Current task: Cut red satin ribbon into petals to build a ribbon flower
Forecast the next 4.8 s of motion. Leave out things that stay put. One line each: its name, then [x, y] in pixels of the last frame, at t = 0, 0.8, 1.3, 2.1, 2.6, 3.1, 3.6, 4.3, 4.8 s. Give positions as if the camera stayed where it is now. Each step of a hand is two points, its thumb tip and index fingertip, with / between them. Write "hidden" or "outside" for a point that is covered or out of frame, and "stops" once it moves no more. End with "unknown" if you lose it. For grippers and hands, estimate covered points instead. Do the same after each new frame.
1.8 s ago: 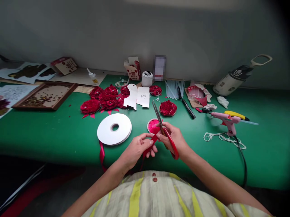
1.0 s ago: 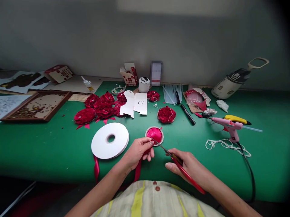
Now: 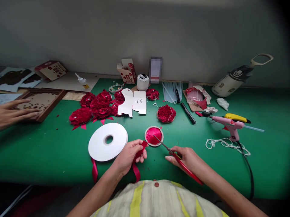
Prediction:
scissors with red and yellow handles: [177, 158] [172, 147] [184, 168] [177, 162] [177, 159] [169, 147] [174, 147] [177, 163] [177, 162]
red satin ribbon: [140, 151] [156, 161] [146, 149] [149, 147] [146, 149] [154, 159] [148, 158] [147, 153] [147, 152]
left hand: [145, 145]/[146, 149] [160, 157]/[164, 156] [153, 143]/[153, 149] [155, 140]/[155, 146] [151, 141]/[151, 147] [159, 150]/[163, 143] [154, 149]/[154, 156] [153, 141]/[155, 148] [153, 141]/[155, 146]
right hand: [167, 157]/[172, 160] [162, 154]/[161, 142] [174, 170]/[173, 164] [167, 165]/[168, 160] [168, 160]/[170, 161] [159, 153]/[158, 140] [165, 151]/[165, 143] [167, 168]/[168, 161] [166, 167]/[167, 160]

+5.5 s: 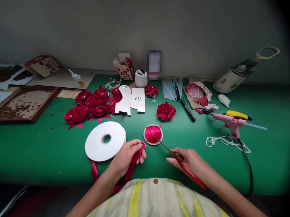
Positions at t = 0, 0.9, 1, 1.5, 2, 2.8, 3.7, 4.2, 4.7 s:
scissors with red and yellow handles: [178, 160] [172, 147] [180, 155] [178, 166] [176, 159] [181, 161] [187, 163] [179, 157] [177, 154]
red satin ribbon: [137, 155] [148, 157] [146, 156] [145, 157] [146, 152] [144, 153] [148, 148] [149, 150] [147, 151]
left hand: [144, 143]/[146, 150] [152, 150]/[155, 156] [151, 147]/[153, 152] [152, 142]/[155, 147] [153, 140]/[155, 144] [149, 143]/[150, 143] [154, 140]/[154, 143] [157, 140]/[157, 144] [154, 139]/[154, 144]
right hand: [169, 159]/[171, 159] [161, 148]/[163, 137] [168, 152]/[168, 143] [167, 169]/[168, 162] [167, 163]/[168, 160] [174, 169]/[173, 161] [176, 165]/[175, 159] [169, 164]/[171, 160] [169, 158]/[174, 160]

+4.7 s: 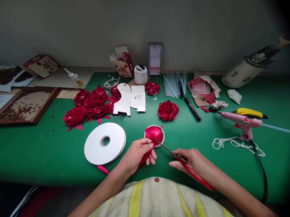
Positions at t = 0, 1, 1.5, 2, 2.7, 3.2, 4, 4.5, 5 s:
scissors with red and yellow handles: [180, 160] [192, 153] [195, 157] stops
red satin ribbon: [147, 155] [146, 149] [145, 152] [145, 152] [144, 152] [146, 150] stops
red ribbon flower on a round base: [168, 110] [168, 110] [168, 110] [168, 110] [168, 110] [168, 110] [166, 110] [165, 113] [161, 120]
small cut piece of red ribbon: hidden [153, 180] [153, 180] [155, 161] [158, 136] hidden hidden hidden hidden
left hand: [154, 143]/[155, 147] [152, 142]/[154, 138] [153, 143]/[155, 139] [153, 144]/[155, 141] [152, 144]/[154, 140] [153, 142]/[154, 139] [153, 139]/[152, 134] [152, 139]/[153, 136] [152, 140]/[153, 138]
right hand: [171, 164]/[176, 164] [186, 156]/[188, 149] [163, 186]/[160, 178] [151, 181]/[151, 179] [160, 136]/[159, 138] [157, 134]/[156, 135] [174, 109]/[177, 107] [172, 107]/[173, 105] [171, 113]/[169, 113]

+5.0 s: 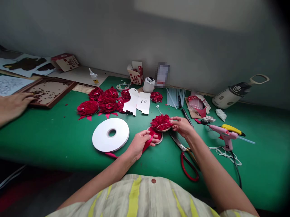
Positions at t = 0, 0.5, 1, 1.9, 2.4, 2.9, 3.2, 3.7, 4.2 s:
scissors with red and yellow handles: [184, 153] [184, 153] [186, 153] [171, 136] [161, 130] [152, 146] [138, 173] [144, 215] [85, 196]
red satin ribbon: [148, 142] [145, 145] [141, 149] [154, 146] [126, 123] [100, 156] [128, 178] [116, 186] [67, 141]
left hand: [153, 136]/[155, 135] [151, 136]/[151, 135] [145, 141]/[147, 147] [157, 151]/[157, 154] [114, 139]/[119, 137] [80, 160]/[93, 166] [122, 176]/[121, 182] [112, 182]/[113, 157] [62, 123]/[64, 121]
right hand: [170, 118]/[169, 119] [177, 120]/[177, 120] [190, 162]/[188, 147] [162, 142]/[163, 131] [148, 134]/[151, 120] [139, 157]/[143, 135] [123, 178]/[129, 153] [128, 204]/[135, 176] [76, 179]/[91, 148]

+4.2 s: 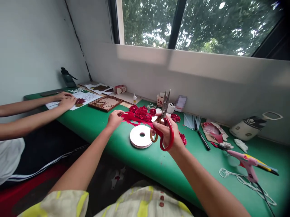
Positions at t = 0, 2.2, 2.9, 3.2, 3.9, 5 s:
scissors with red and yellow handles: [163, 122] [203, 143] [184, 154] [186, 163] [179, 148] [190, 158]
red satin ribbon: [136, 120] [157, 146] [174, 160] [171, 166] [172, 151] [168, 148]
right hand: [154, 123]/[157, 117] [193, 146]/[192, 140] [178, 158]/[177, 150] [179, 165]/[176, 154] [173, 152]/[172, 143] [182, 155]/[183, 159]

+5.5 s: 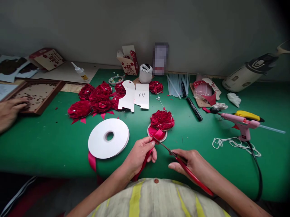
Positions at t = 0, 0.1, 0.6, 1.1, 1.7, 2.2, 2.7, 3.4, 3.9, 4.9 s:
scissors with red and yellow handles: [179, 160] [179, 159] [184, 160] [173, 143] [189, 160] [181, 162] [181, 160] [183, 161] [185, 156] [190, 167]
red satin ribbon: [148, 153] [148, 153] [144, 156] [155, 154] [149, 149] [151, 151] [149, 151] [146, 158] [147, 169] [146, 161]
left hand: [156, 141]/[159, 144] [156, 141]/[159, 145] [152, 142]/[155, 143] [158, 146]/[159, 152] [154, 142]/[154, 149] [156, 141]/[156, 147] [156, 140]/[155, 147] [152, 151]/[152, 153] [155, 156]/[155, 156] [152, 151]/[154, 151]
right hand: [170, 165]/[171, 162] [169, 165]/[173, 162] [173, 162]/[175, 161] [164, 150]/[162, 140] [175, 160]/[177, 155] [170, 166]/[177, 165] [171, 161]/[177, 163] [173, 161]/[177, 162] [176, 153]/[179, 161] [179, 166]/[181, 163]

